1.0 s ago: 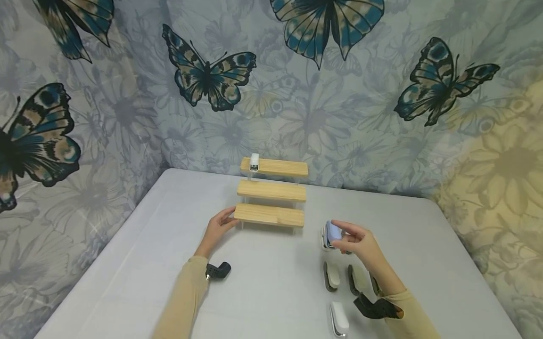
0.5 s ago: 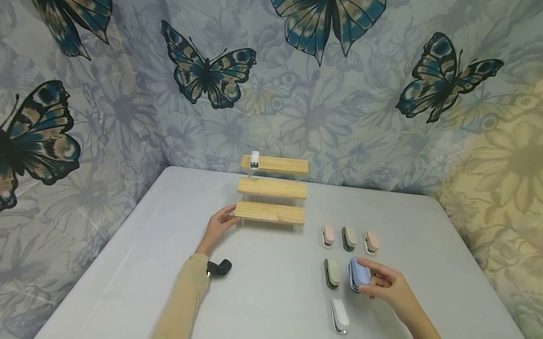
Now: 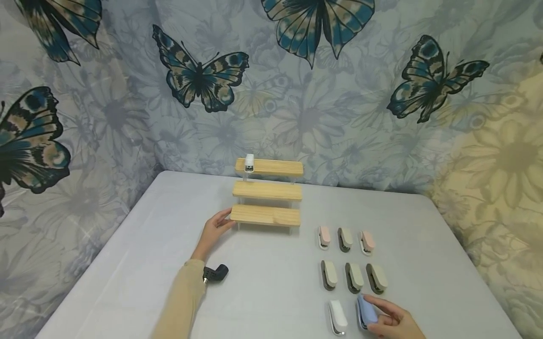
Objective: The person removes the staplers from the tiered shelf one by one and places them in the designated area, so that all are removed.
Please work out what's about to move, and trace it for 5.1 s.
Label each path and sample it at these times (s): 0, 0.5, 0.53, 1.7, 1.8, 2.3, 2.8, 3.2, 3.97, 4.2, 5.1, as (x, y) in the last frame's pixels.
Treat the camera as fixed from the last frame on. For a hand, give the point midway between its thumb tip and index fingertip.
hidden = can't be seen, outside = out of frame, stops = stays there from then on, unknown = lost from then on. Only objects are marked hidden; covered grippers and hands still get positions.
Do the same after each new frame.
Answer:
right hand: (375, 312) (372, 314) (372, 314) (373, 286) (368, 269) (326, 212) (297, 181) (276, 169) (251, 158) (252, 158) (255, 163)

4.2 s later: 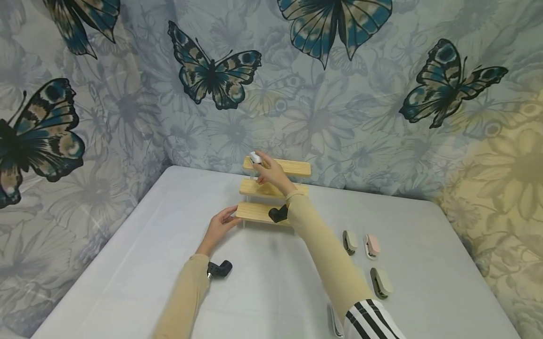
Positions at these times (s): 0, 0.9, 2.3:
white stapler: (255, 158) (260, 166) (293, 185)
right hand: (260, 157) (264, 162) (299, 181)

